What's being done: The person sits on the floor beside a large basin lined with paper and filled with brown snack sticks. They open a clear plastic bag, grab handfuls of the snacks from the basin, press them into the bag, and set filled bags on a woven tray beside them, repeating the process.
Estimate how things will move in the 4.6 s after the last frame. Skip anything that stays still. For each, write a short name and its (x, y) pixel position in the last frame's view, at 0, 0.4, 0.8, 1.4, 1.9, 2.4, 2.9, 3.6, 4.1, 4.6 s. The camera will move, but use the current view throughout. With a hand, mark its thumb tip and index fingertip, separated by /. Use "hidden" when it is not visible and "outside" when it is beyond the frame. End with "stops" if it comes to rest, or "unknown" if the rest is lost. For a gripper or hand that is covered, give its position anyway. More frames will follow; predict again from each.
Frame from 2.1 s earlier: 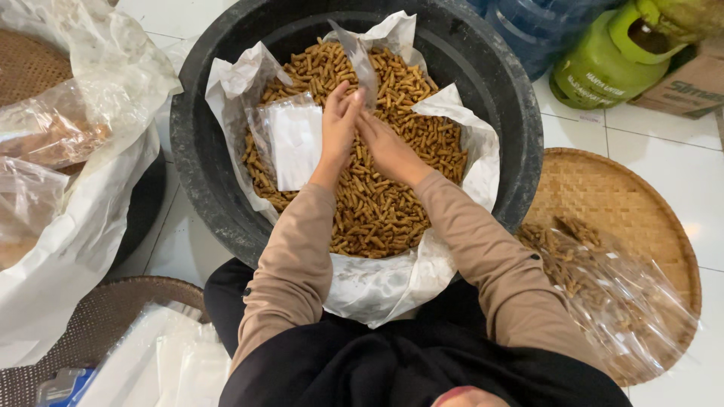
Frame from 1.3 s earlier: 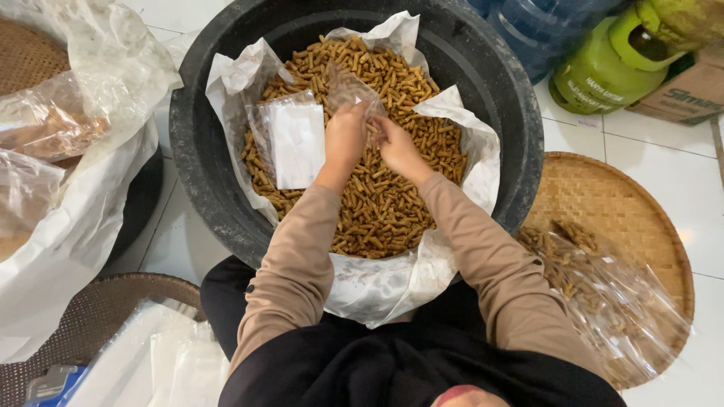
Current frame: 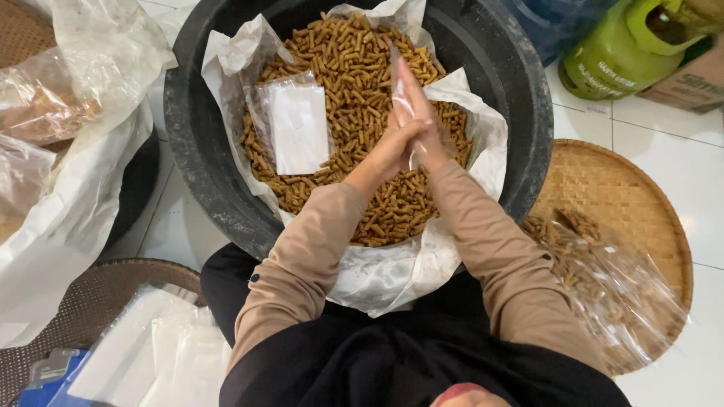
clear plastic bag: (407, 107) (334, 98) (302, 75) (311, 80) (309, 82) (319, 85) (341, 86) (351, 81) stops
handful of snack sticks: hidden hidden hidden hidden hidden hidden (380, 132) (427, 49) (383, 42) (365, 46)
left hand: (421, 118)/(404, 101) (318, 60)/(291, 47) (234, 88)/(248, 94) (249, 96)/(272, 105) (244, 96)/(272, 108) (254, 95)/(282, 105) (277, 98)/(302, 113) (283, 95)/(306, 96) (296, 99)/(329, 89) (294, 102)/(328, 89)
right hand: (399, 96)/(404, 59) (359, 138)/(346, 110) (397, 110)/(404, 106) (332, 41)/outside (328, 66)/(329, 11) (346, 88)/(346, 59) (373, 153)/(363, 114) (415, 66)/(415, 42) (402, 18)/(403, 8) (425, 30)/(365, 30)

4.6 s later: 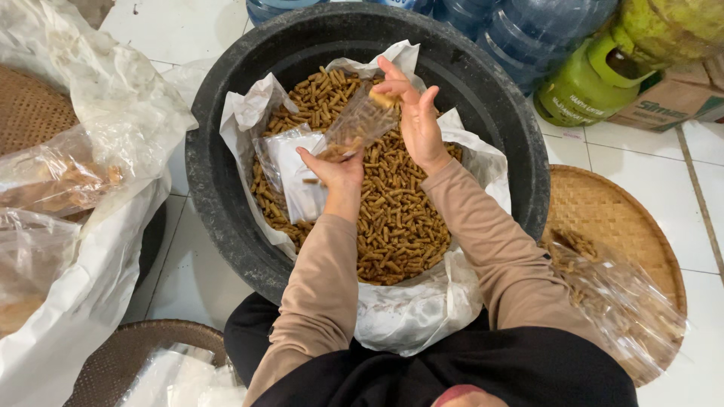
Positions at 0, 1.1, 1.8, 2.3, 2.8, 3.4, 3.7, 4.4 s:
clear plastic bag: (356, 127) (320, 126) (336, 122) (352, 125) (354, 124) (353, 136) (351, 142) (387, 149)
handful of snack sticks: hidden hidden (376, 158) (404, 67) (364, 126) hidden hidden hidden
left hand: (298, 150)/(328, 134) (266, 154)/(295, 131) (276, 149)/(306, 132) (294, 150)/(318, 133) (295, 152)/(318, 133) (314, 122)/(325, 115) (307, 137)/(317, 135) (352, 138)/(369, 131)
right hand: (435, 90)/(377, 90) (330, 163)/(338, 133) (361, 156)/(359, 146) (419, 54)/(411, 37) (434, 54)/(393, 51) (392, 215)/(373, 200) (394, 155)/(395, 147) (405, 172)/(390, 136)

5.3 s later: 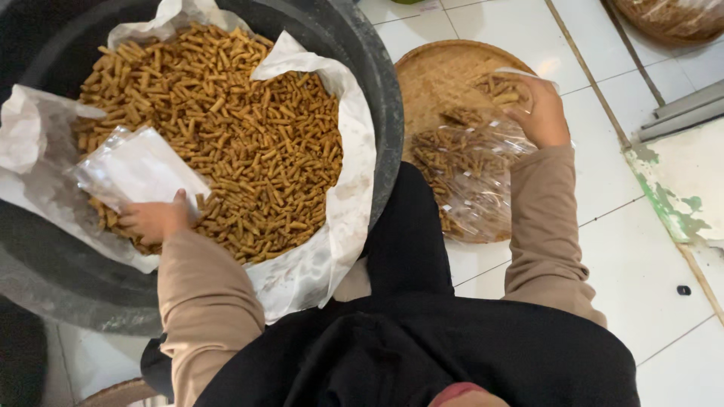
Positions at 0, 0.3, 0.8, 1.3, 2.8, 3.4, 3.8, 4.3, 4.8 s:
clear plastic bag: (511, 96) (541, 106) (528, 126) (517, 121) stops
clear plastic bag: hidden hidden hidden (97, 117) (257, 45) (137, 129) (26, 162) (44, 164) (53, 152)
stack of clear plastic bags: (143, 175) (144, 177) (141, 180) (159, 172) (112, 194) stops
left hand: (186, 188)/(111, 206) (176, 216)/(96, 221) (166, 221)/(103, 226) (113, 156)/(102, 153) (290, 118)/(264, 71) (83, 102)/(56, 104) outside outside outside
right hand: (505, 112)/(518, 76) (529, 107)/(552, 88) (524, 130)/(526, 117) (512, 35)/(518, 14) (239, 35)/outside (201, 151)/(174, 136) (231, 190)/(212, 187) (237, 235)/(225, 227) (212, 145)/(208, 139)

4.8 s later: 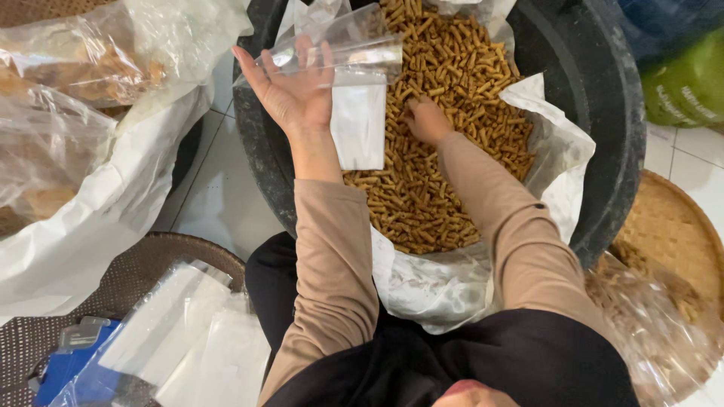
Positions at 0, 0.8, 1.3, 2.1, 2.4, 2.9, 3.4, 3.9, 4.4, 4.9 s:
clear plastic bag: (328, 57) (341, 57) (346, 56) (351, 57) (357, 50) (333, 79) (355, 67) (355, 57) (366, 61) (383, 53)
flat orange cracker piece: hidden hidden hidden hidden (433, 28) (247, 45) hidden hidden hidden hidden
left hand: (238, 62)/(266, 47) (252, 57)/(279, 44) (259, 54)/(283, 43) (269, 50)/(294, 49) (277, 55)/(301, 57) (313, 79)/(319, 123) (298, 79)/(308, 105) (288, 76)/(306, 89) (297, 73)/(310, 83) (316, 70)/(330, 77)
right hand: (403, 122)/(403, 115) (388, 67)/(384, 79) (378, 139)/(366, 121) (423, 73)/(427, 64) (440, 26)/(441, 16) (243, 34)/(251, 25) outside (376, 128)/(375, 97) (376, 181)/(373, 145) (400, 209)/(383, 175)

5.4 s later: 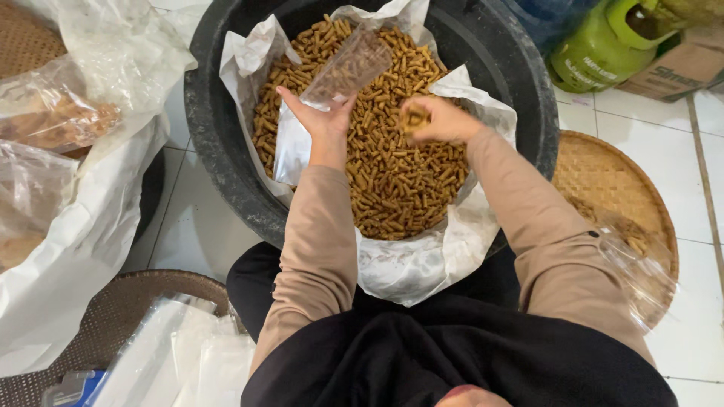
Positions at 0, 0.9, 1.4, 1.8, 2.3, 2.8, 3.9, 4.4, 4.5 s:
clear plastic bag: (345, 72) (358, 76) (322, 64) (310, 63) (316, 64) (369, 80) (377, 91) (417, 117) (447, 129)
handful of snack sticks: (414, 119) (362, 78) hidden hidden hidden hidden hidden hidden hidden
handful of snack sticks: hidden hidden hidden hidden (390, 193) (455, 17) hidden hidden hidden
left hand: (275, 88)/(310, 75) (294, 97)/(327, 89) (261, 94)/(294, 65) (251, 97)/(282, 68) (257, 96)/(284, 70) (305, 102)/(334, 86) (330, 74)/(343, 66) (389, 102)/(411, 98) (407, 116)/(431, 120)
right hand: (410, 142)/(402, 124) (393, 26)/(385, 14) (356, 167)/(353, 145) (341, 214)/(331, 188) (392, 198)/(382, 191) (453, 9)/outside (435, 115)/(424, 109) (431, 151)/(425, 113) (447, 164)/(447, 122)

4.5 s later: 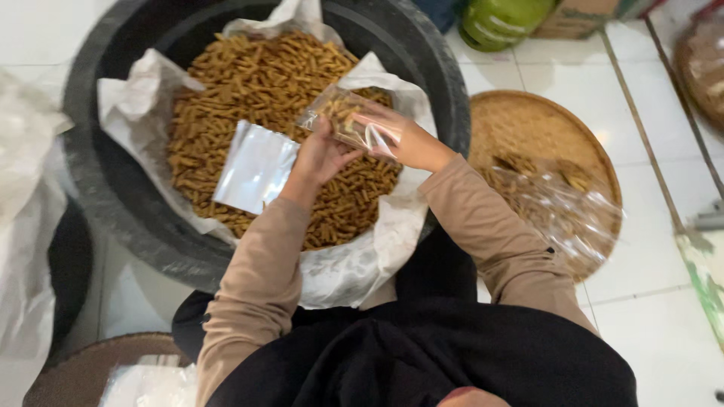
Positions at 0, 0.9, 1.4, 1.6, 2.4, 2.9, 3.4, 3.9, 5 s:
clear plastic bag: (353, 121) (576, 193) stops
clear plastic bag: hidden hidden hidden hidden (353, 146) (310, 116) (270, 103) (275, 88) (251, 45)
stack of clear plastic bags: (256, 167) (259, 167) (257, 120) (308, 123) (361, 164) (356, 160) stops
left hand: (323, 115)/(349, 113) (252, 195)/(210, 183) (242, 137)/(224, 133) (300, 144)/(291, 138) (342, 172)/(338, 169) (297, 124)/(297, 123) (249, 88)/(243, 96) (309, 93)/(278, 85) (257, 83)/(263, 50)
right hand: (370, 154)/(354, 113) (540, 191)/(538, 181) (481, 68)/(481, 55) (367, 60)/(364, 48) (322, 122)/(319, 114) (326, 101)/(321, 87) (298, 131)/(281, 125) (308, 111)/(295, 91) (312, 101)/(284, 75)

